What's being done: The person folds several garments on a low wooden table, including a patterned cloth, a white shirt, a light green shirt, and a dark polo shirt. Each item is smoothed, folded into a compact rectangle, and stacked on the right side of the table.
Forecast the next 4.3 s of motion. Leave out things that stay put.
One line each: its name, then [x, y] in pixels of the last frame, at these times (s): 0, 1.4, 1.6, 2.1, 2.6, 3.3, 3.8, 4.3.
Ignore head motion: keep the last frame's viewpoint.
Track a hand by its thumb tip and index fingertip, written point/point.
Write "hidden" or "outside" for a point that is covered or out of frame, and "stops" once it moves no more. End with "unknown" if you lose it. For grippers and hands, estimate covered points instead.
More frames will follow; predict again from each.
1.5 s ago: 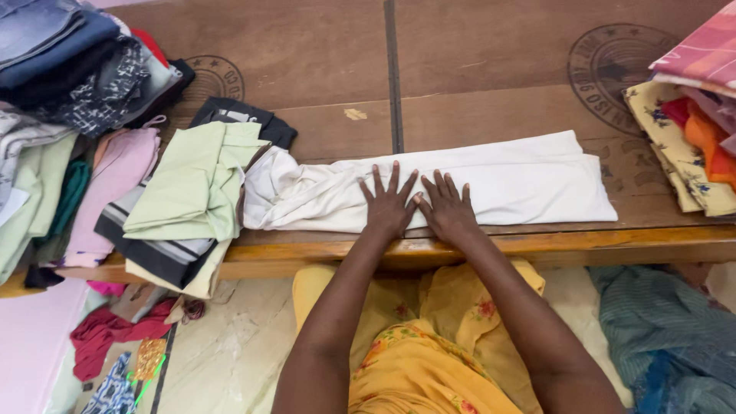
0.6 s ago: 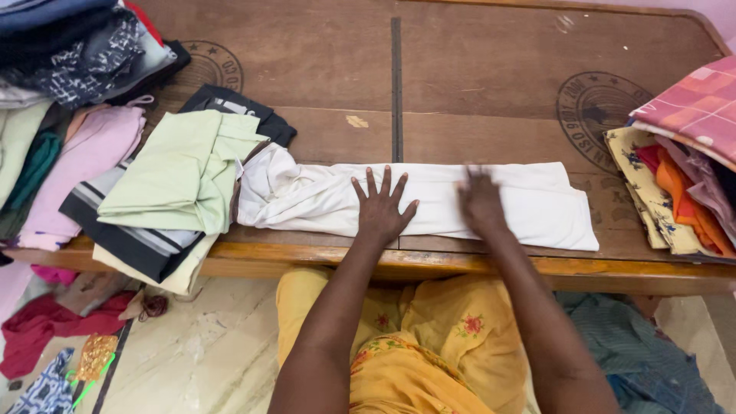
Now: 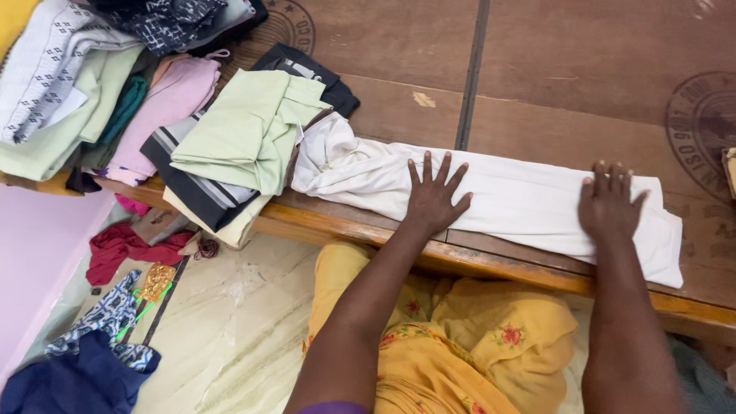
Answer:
white shirt with brown collar: [489, 198] [477, 199] [476, 205] [477, 201] [491, 205] [503, 206] [521, 211] [585, 229]
left hand: [472, 195]/[465, 162] [418, 170]/[417, 148] [418, 174]/[418, 148] [414, 176]/[418, 149] [405, 174]/[397, 149] [345, 165]/[328, 160] [356, 143]/[363, 132] [609, 244]/[590, 180]
right hand: [587, 180]/[602, 162] [592, 194]/[625, 183] [471, 214]/[494, 194] [627, 234]/[641, 218] [551, 192]/[577, 175] [457, 175]/[480, 157] [464, 177]/[477, 164] [694, 231]/[615, 196]

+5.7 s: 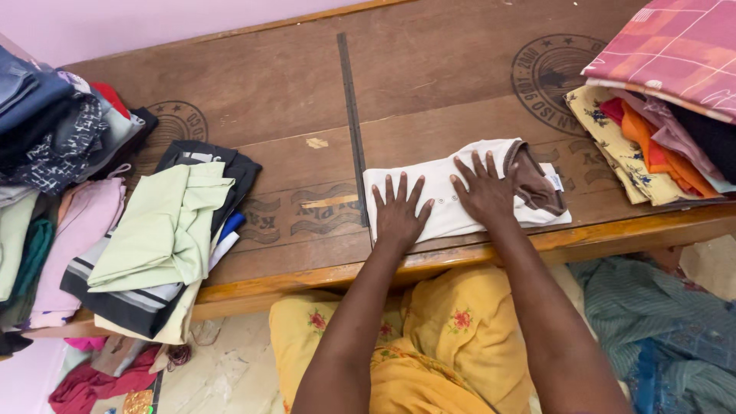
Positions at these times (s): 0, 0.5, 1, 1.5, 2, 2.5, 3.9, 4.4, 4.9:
white shirt with brown collar: [462, 192] [478, 193] [483, 196] [474, 191] [495, 204] [497, 223] hidden outside hidden
left hand: [432, 202]/[421, 175] [427, 209]/[408, 180] [415, 209]/[395, 184] [404, 206]/[387, 185] [416, 215]/[402, 201] [440, 243]/[441, 223] [413, 246]/[410, 242] [410, 248]/[408, 242] [385, 225]/[390, 212]
right hand: [451, 180]/[456, 158] [513, 163]/[518, 147] [432, 195]/[434, 173] [477, 174]/[481, 155] [444, 200]/[461, 181] [465, 207]/[475, 185] unknown

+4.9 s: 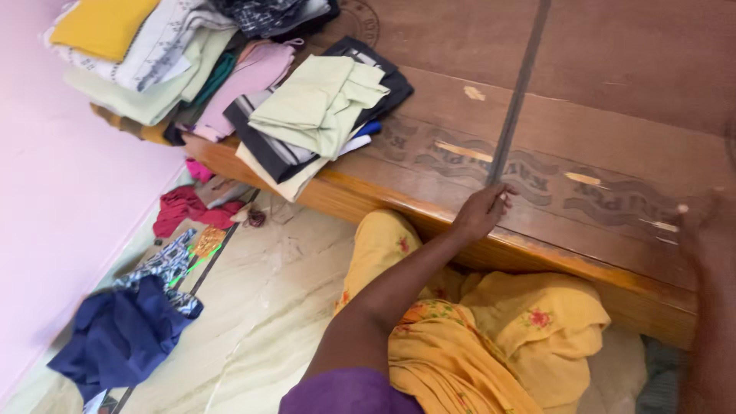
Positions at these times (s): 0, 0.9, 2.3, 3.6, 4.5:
light green shirt: [320, 103] [320, 103] [579, 196] [542, 181] [519, 195]
left hand: [499, 199]/[510, 190] [290, 123]/[262, 117] [499, 166]/[474, 145] [458, 148]/[445, 131] [505, 221]/[507, 197]

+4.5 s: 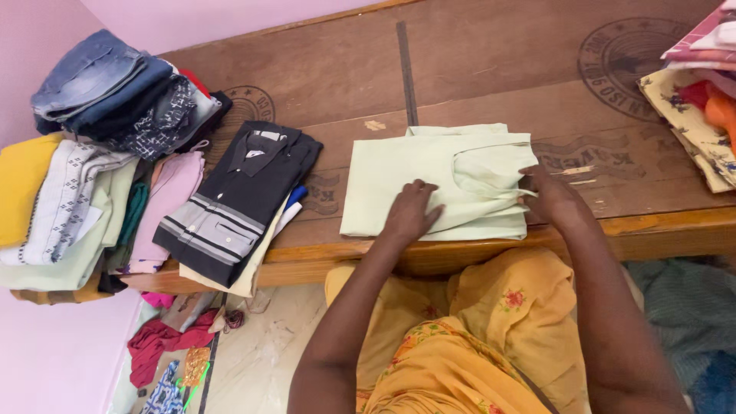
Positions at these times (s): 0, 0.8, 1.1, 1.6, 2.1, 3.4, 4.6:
light green shirt: [439, 184] [431, 185] [431, 185] [400, 172] [421, 193] [424, 194] [463, 185]
left hand: [440, 210]/[432, 189] [514, 194]/[489, 154] [470, 144]/[462, 135] [291, 109]/[303, 104] [244, 191]/[256, 187] [440, 192]/[428, 169] [437, 193]/[426, 169]
right hand: [519, 204]/[521, 178] [507, 164]/[506, 162] [519, 147]/[521, 138] [513, 178]/[529, 173] [578, 171]/[604, 162] [490, 193]/[498, 186] [481, 177]/[487, 153]

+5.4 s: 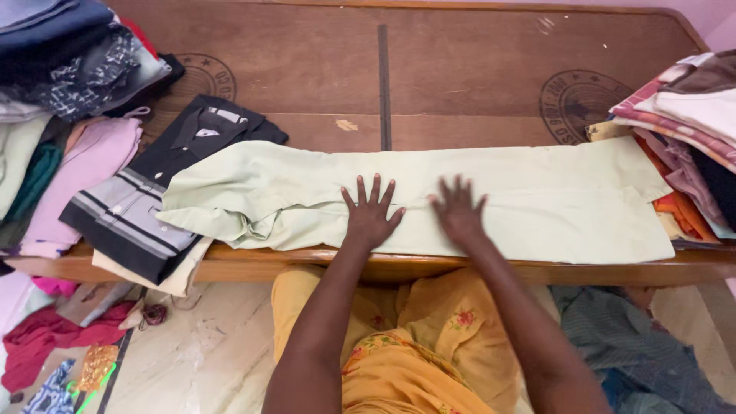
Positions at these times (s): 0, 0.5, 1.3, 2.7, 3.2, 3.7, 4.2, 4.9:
light green shirt: [414, 201] [421, 200] [416, 199] [437, 193] [420, 193] [420, 192] [418, 188] [403, 182]
left hand: [403, 211]/[391, 181] [400, 214]/[383, 182] [394, 210]/[381, 178] [399, 208]/[384, 176] [404, 208]/[387, 176] [402, 205]/[386, 174] [389, 191]/[381, 169] [235, 200]/[187, 215]
right hand: [437, 199]/[450, 176] [507, 193]/[517, 173] [454, 174]/[461, 154] [520, 198]/[526, 180] [461, 208]/[481, 189] [517, 196]/[526, 178] [442, 191]/[450, 170] [414, 192]/[415, 172]

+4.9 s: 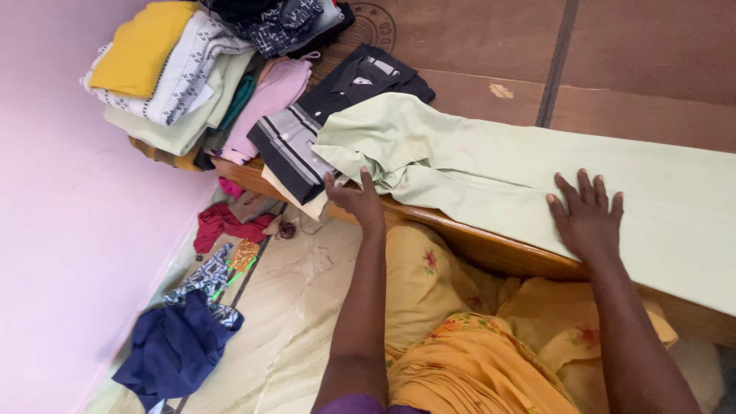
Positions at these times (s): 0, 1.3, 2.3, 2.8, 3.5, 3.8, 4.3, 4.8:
light green shirt: [541, 184] [571, 205] [691, 237] [705, 245] [700, 247] [704, 245] [716, 248] [719, 242]
left hand: [367, 166]/[328, 171] [361, 127]/[369, 127] [591, 184]/[584, 159] [600, 281]/[611, 222] [632, 248]/[652, 235] [642, 273]/[650, 251] [649, 306]/[683, 256] [656, 312]/[684, 278]
right hand: [551, 199]/[560, 176] [552, 213]/[561, 192] outside/[708, 222] [689, 233]/[714, 203] [676, 298]/[723, 264] [727, 289]/[733, 279] [721, 296]/[719, 283] [690, 315]/[683, 273]

